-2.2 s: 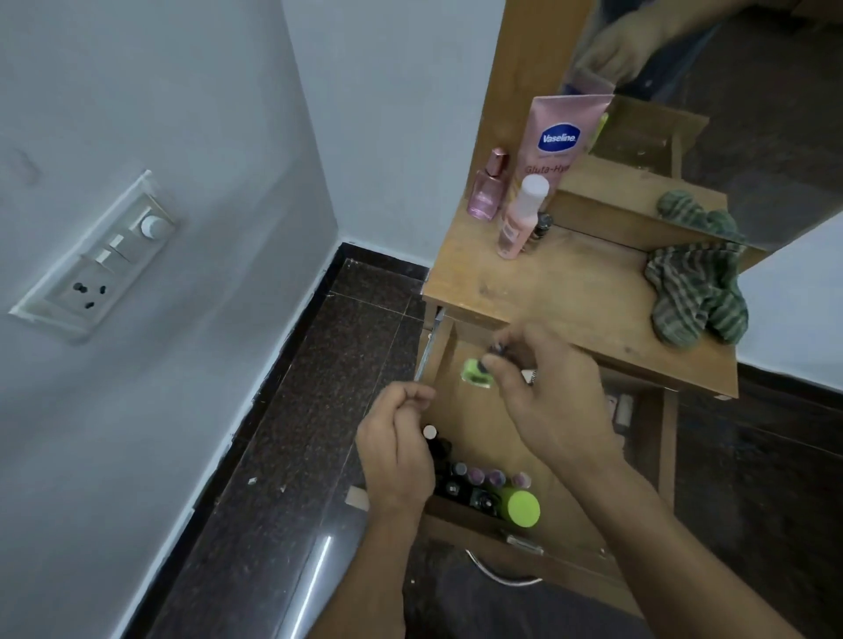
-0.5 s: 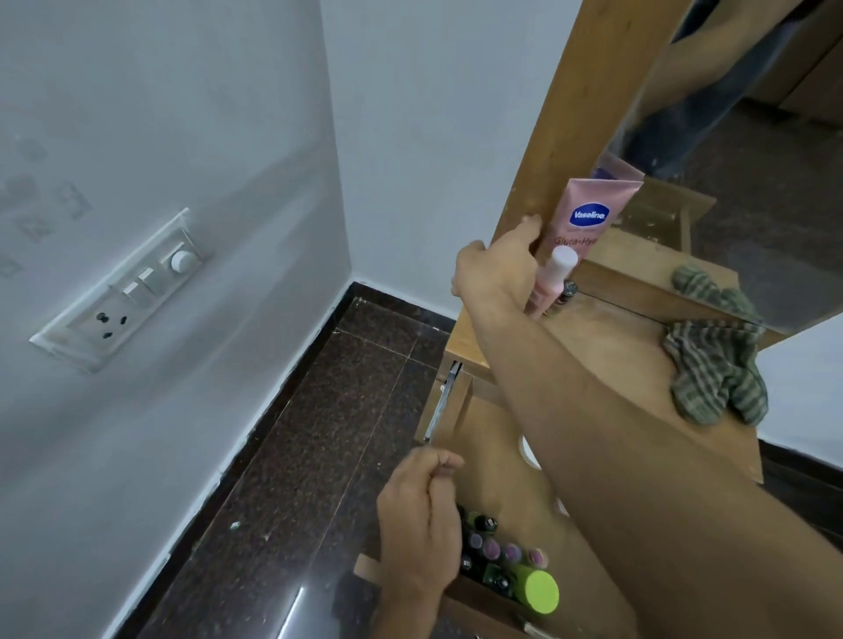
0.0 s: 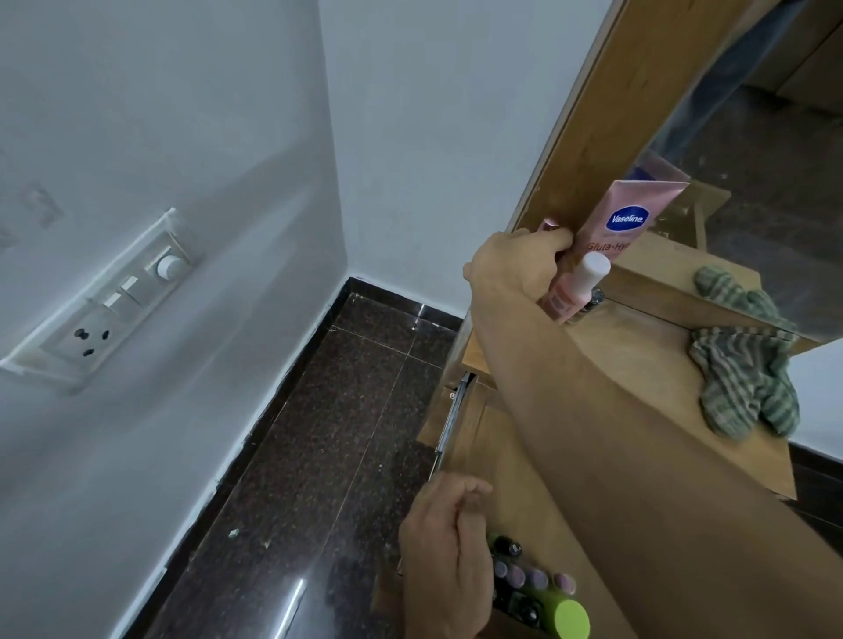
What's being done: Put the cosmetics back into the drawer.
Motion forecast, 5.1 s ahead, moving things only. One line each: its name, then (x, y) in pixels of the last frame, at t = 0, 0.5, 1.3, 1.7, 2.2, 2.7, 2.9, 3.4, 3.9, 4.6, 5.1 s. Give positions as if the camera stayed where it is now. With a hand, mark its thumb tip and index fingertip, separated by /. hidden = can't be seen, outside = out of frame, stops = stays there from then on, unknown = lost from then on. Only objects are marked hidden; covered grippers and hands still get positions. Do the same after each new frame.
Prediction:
pink glass perfume bottle: hidden (536, 250) (632, 632) (604, 630) outside stops
small glitter bottle with black cap: (593, 302) (593, 302) (593, 302) (593, 302) (593, 302) (593, 302) (593, 302) (593, 302) (593, 302) (634, 333) (647, 581)

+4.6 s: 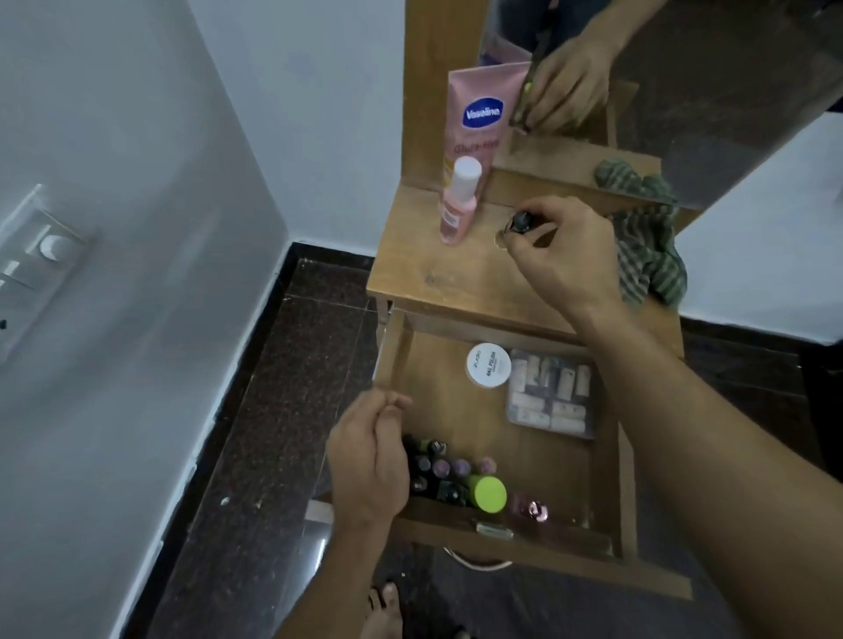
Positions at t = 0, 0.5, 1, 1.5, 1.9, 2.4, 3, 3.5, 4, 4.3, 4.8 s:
small glitter bottle with black cap: (515, 228) (553, 446) (510, 471) stops
pink bottle with white cap: (458, 202) (458, 202) (458, 202) (458, 202) (458, 202) (453, 197) (520, 301) (473, 350) (464, 349) stops
left hand: (385, 408)/(414, 406) (409, 418)/(428, 413) (405, 414)/(425, 410) (398, 412)/(420, 408) (391, 409)/(416, 404) (409, 414)/(421, 404) (462, 371)/(455, 335) (442, 345)/(450, 323) (432, 347)/(436, 335) (444, 339)/(442, 325) (425, 257)/(412, 255)
right hand: (511, 230)/(515, 214) (554, 464)/(550, 436) (521, 487)/(493, 463) (545, 459)/(499, 451) (495, 203)/(488, 182) (462, 171)/(472, 151) (548, 287)/(566, 269) (500, 357)/(509, 351) (489, 345)/(493, 349) (507, 345)/(514, 349) (493, 104)/(491, 54)

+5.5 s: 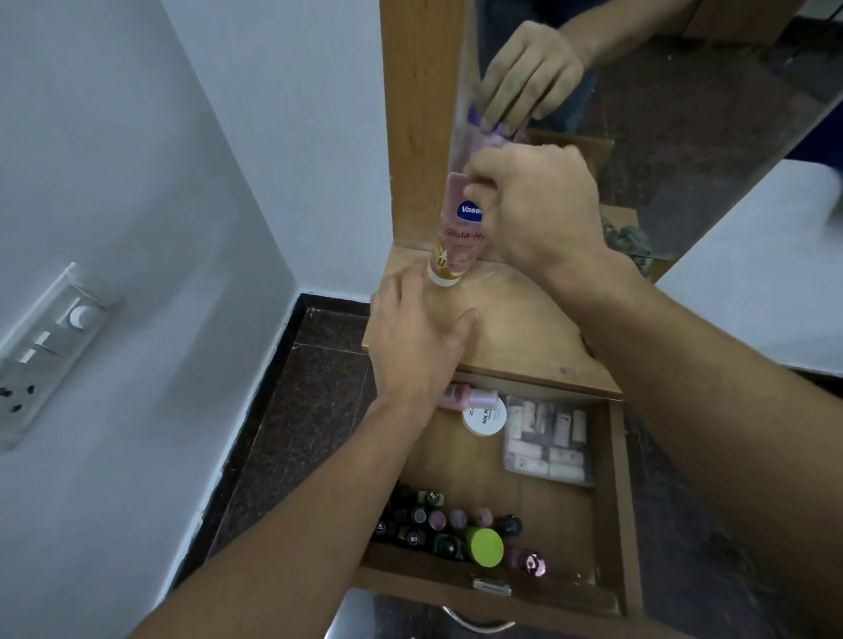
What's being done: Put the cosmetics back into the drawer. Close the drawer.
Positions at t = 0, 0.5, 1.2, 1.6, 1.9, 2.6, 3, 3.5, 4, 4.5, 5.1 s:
pink Vaseline tube: (464, 229) (525, 357) (481, 438) (481, 437) (481, 439) (478, 452) (476, 453) (478, 467) stops
left hand: (479, 311)/(426, 263) (471, 384)/(462, 327) (449, 450)/(457, 397) (433, 457)/(445, 401) (436, 457)/(445, 398) (431, 460)/(442, 408) (431, 460)/(444, 404) (449, 435)/(445, 399) (497, 542)/(505, 567) outside (450, 592)/(453, 597)
right hand: (476, 173)/(472, 182) (573, 326)/(565, 338) (516, 435)/(520, 438) (515, 434)/(521, 435) (514, 434)/(518, 435) (512, 436)/(526, 428) (511, 438)/(527, 429) (524, 437)/(535, 431) (538, 498)/(528, 500) outside (514, 614)/(495, 611)

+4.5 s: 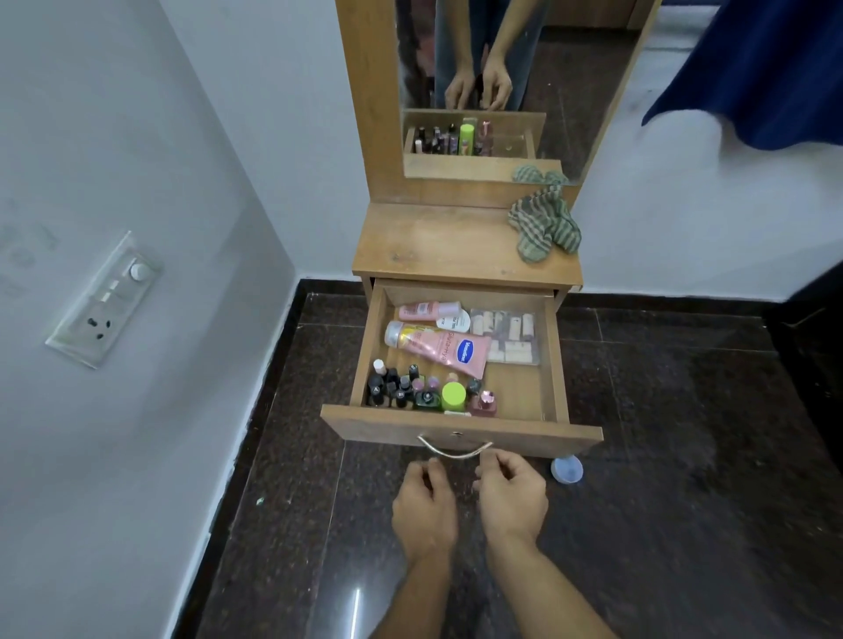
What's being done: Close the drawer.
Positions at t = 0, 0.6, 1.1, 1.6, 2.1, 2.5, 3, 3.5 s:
wooden drawer with metal handle: (461, 368) (461, 365) (462, 338) (463, 320) (465, 310) (465, 305) (464, 304) (462, 290)
left hand: (430, 460)/(440, 484) (433, 438)/(437, 448) (437, 401)/(442, 408) (446, 360)/(453, 373) (445, 327)/(452, 342) (448, 307)/(452, 320) (446, 302)/(451, 311) (461, 297)/(453, 325)
right hand: (488, 453)/(480, 458) (482, 451)/(469, 453) (486, 405)/(471, 414) (481, 369)/(473, 374) (479, 338)/(476, 339) (482, 310)/(479, 319) (481, 305)/(479, 313) (472, 298)/(471, 321)

